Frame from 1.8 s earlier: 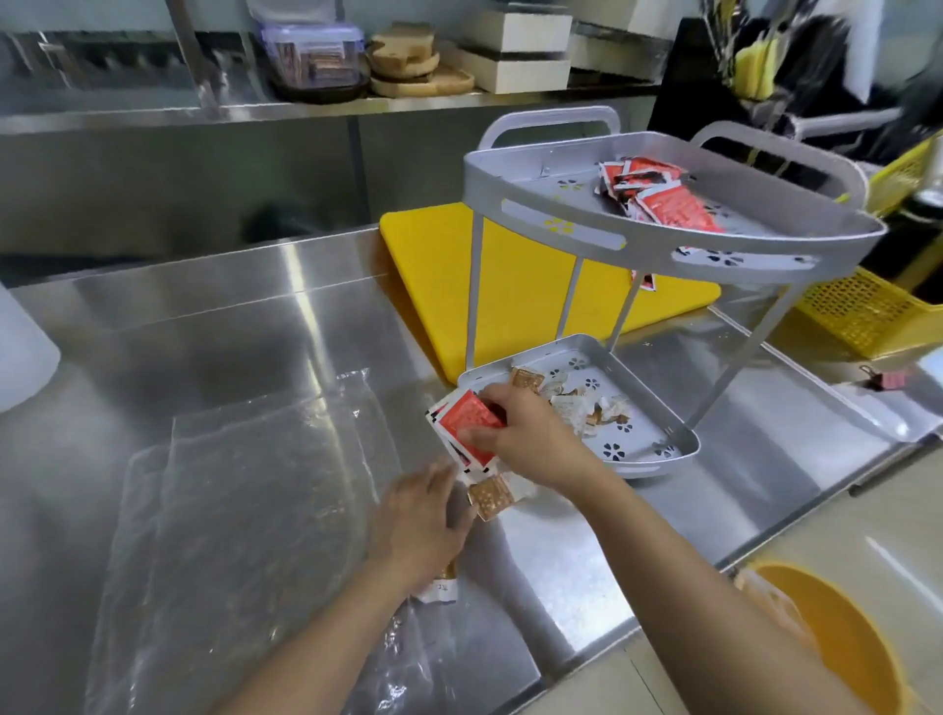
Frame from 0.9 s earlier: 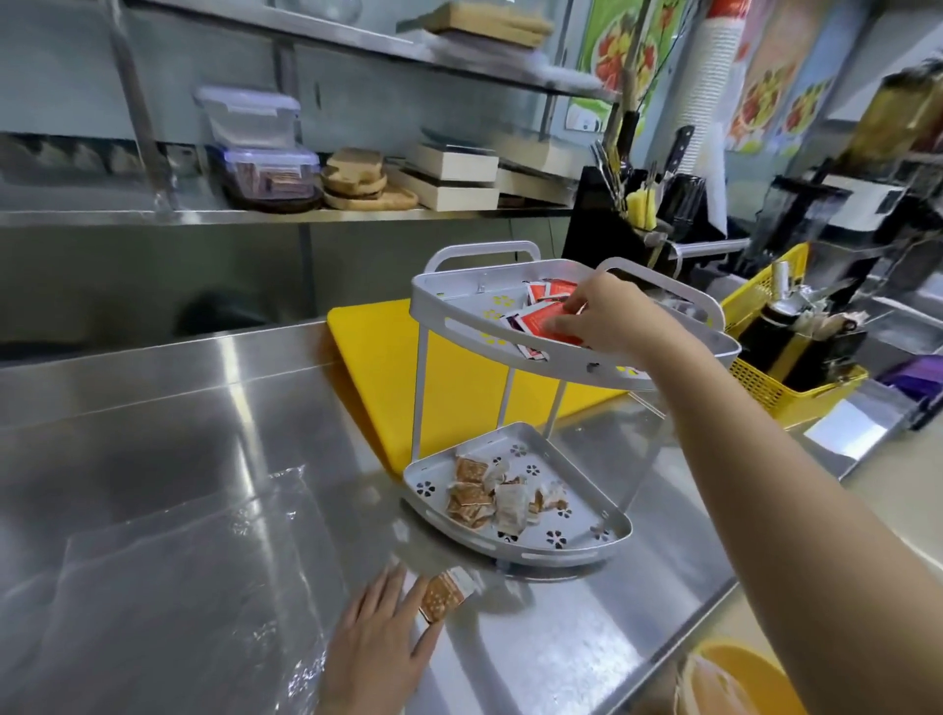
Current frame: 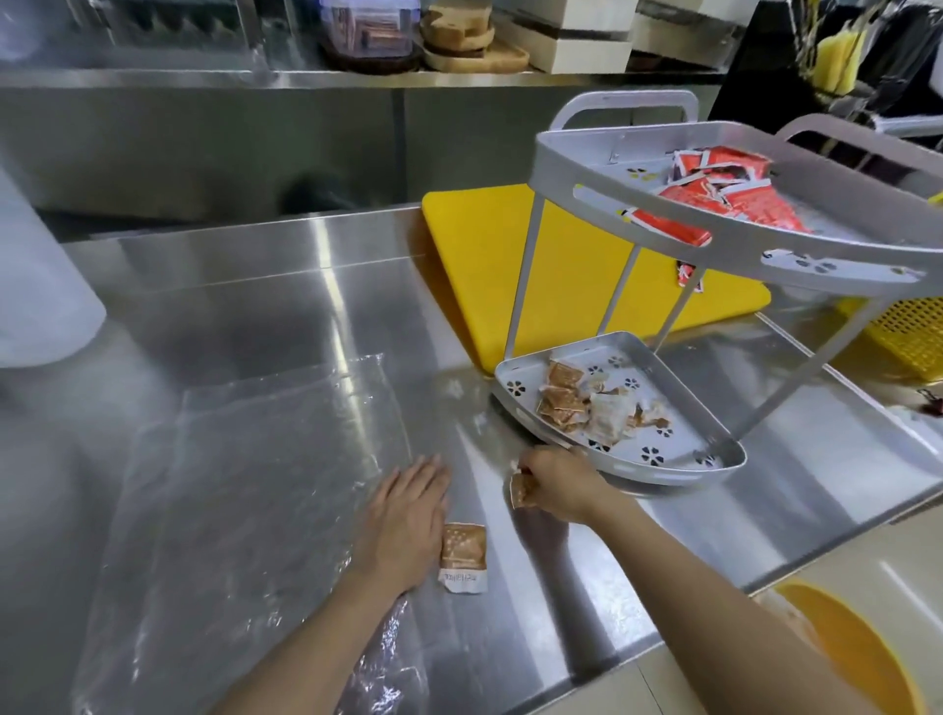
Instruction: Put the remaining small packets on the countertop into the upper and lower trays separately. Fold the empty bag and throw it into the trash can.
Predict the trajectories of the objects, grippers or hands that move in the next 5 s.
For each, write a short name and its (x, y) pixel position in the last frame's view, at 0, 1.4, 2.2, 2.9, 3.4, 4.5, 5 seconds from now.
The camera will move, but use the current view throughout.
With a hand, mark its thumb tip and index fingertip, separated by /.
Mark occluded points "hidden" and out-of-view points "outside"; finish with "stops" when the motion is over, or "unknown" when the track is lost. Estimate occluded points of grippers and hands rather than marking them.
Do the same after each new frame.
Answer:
brown and white packet: (522, 488) (591, 389) hidden hidden hidden hidden hidden
brown and white packet: (463, 556) (585, 398) hidden hidden hidden hidden hidden
clear plastic bag: (258, 538) (258, 538) (258, 538) (230, 585) (248, 580) (251, 529) (234, 544)
left hand: (441, 494)/(447, 465) (470, 498)/(471, 473) (347, 459)/(343, 433) (225, 536)/(213, 542) (240, 529)/(231, 531) (206, 532)/(203, 521) (157, 474)/(175, 469)
right hand: (522, 489)/(526, 478) (581, 394)/(587, 404) (413, 467)/(449, 440) (416, 486)/(415, 490) (412, 472)/(426, 480) (433, 453)/(415, 445) (436, 400)/(426, 395)

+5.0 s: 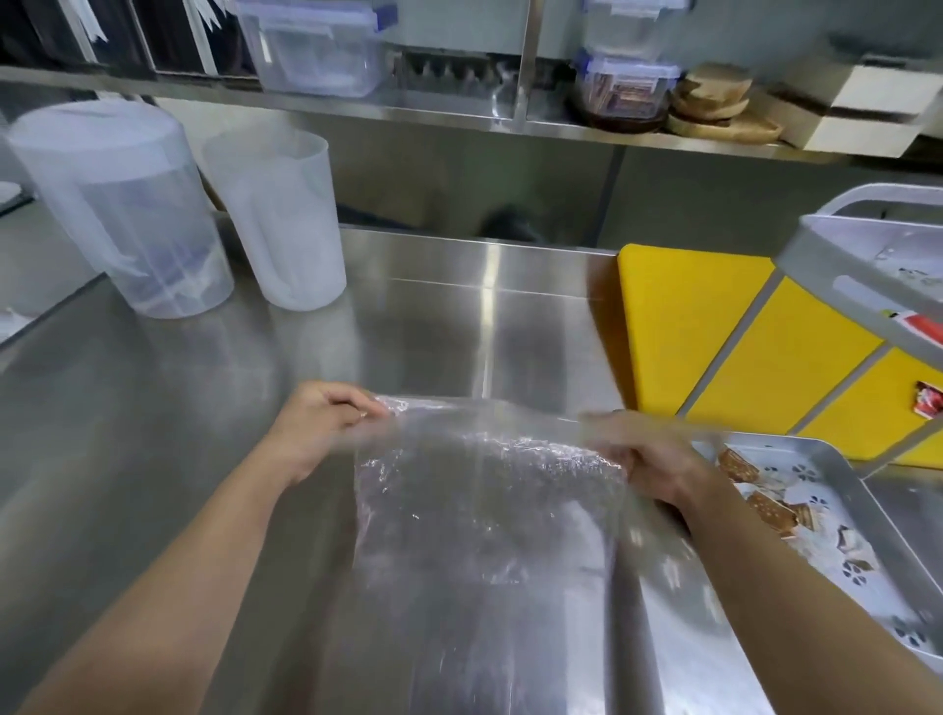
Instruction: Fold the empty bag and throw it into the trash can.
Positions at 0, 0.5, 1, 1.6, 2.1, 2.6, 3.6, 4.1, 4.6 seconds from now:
clear plastic bag: (483, 494) (457, 495) (478, 528) (475, 452) (498, 460) (504, 462) (495, 495) (525, 551) (523, 475)
left hand: (364, 418)/(384, 419) (342, 391)/(381, 399) (401, 368)/(450, 385) (362, 404)/(395, 408) (461, 437)/(444, 428) (435, 426)/(424, 424) (362, 437)/(400, 429) (456, 474)/(449, 403) (463, 428)/(467, 418)
right hand: (593, 440)/(589, 433) (611, 411)/(577, 413) (500, 421)/(497, 423) (545, 365)/(545, 376) (553, 396)/(566, 410) (557, 432)/(581, 441) (551, 428)/(545, 392) (526, 425)/(520, 422) (553, 376)/(488, 393)

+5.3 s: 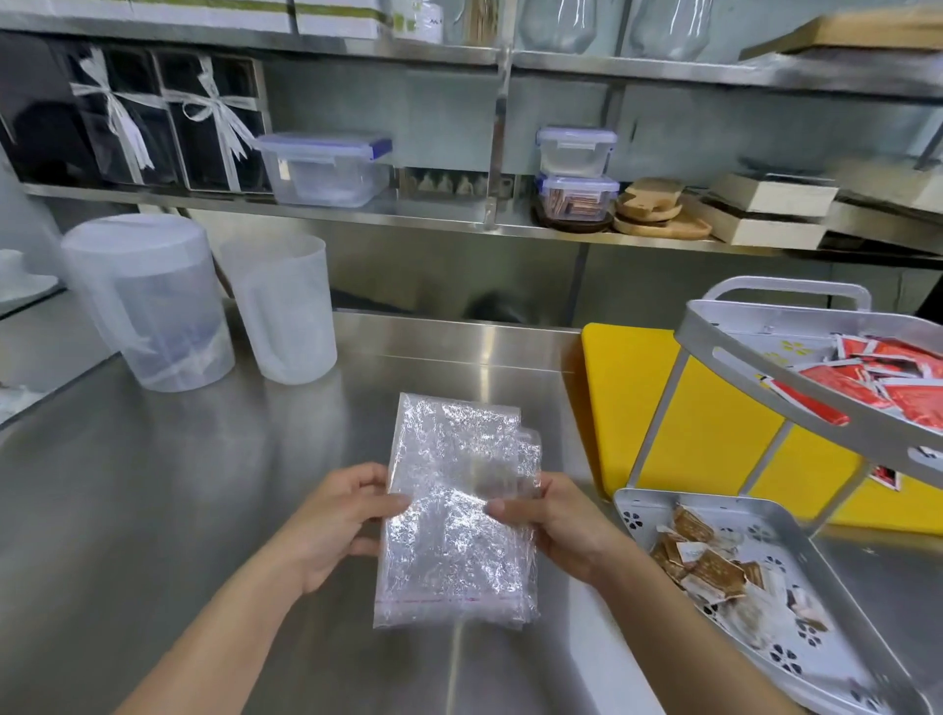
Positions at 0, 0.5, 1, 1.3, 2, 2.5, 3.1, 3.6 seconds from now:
clear plastic bag: (458, 512) (459, 525) (449, 562) (454, 551) (581, 609) outside outside outside
left hand: (417, 504)/(413, 495) (425, 515)/(422, 514) (377, 530)/(399, 523) (410, 563)/(416, 535) (517, 611)/(518, 587) outside outside outside
right hand: (484, 513)/(478, 499) (493, 523)/(484, 512) (509, 543)/(490, 532) (531, 530)/(488, 526) (610, 634)/(647, 600) outside outside outside

